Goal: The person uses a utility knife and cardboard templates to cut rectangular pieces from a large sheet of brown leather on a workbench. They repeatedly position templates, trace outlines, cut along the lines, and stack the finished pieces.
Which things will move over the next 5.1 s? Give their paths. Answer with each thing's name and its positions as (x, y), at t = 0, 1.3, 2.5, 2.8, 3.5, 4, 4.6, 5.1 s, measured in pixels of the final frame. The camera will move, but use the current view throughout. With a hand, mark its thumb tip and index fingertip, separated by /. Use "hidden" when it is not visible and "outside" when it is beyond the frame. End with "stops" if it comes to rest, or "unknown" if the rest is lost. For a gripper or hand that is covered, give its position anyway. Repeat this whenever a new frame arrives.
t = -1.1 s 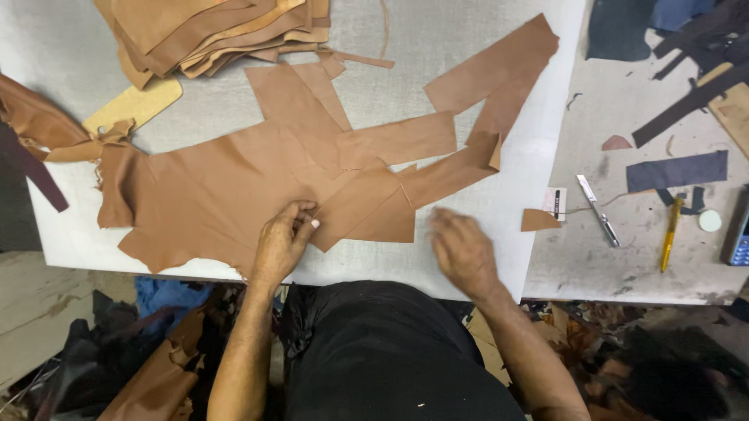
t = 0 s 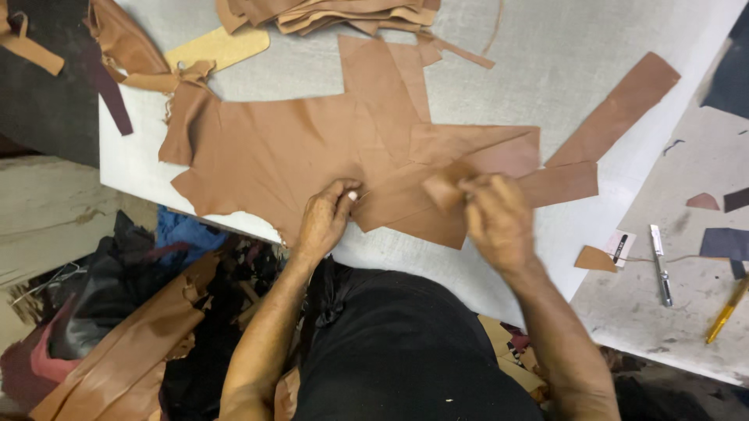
brown leather rectangular strip: (474, 167) (403, 190) (343, 139) (340, 137) (415, 196) (411, 195) (373, 179) (370, 190)
left hand: (354, 194)/(356, 182) (363, 186)/(364, 179) (285, 164)/(281, 146) (293, 147)/(292, 142) (358, 190)/(352, 192) (357, 185)/(344, 176) (330, 179)/(320, 171) (411, 242)/(420, 236)
right hand: (476, 200)/(466, 184) (452, 199)/(457, 191) (428, 178)/(433, 168) (379, 118)/(388, 111) (461, 203)/(478, 195) (487, 203)/(505, 195) (492, 220)/(503, 203) (489, 250)/(494, 250)

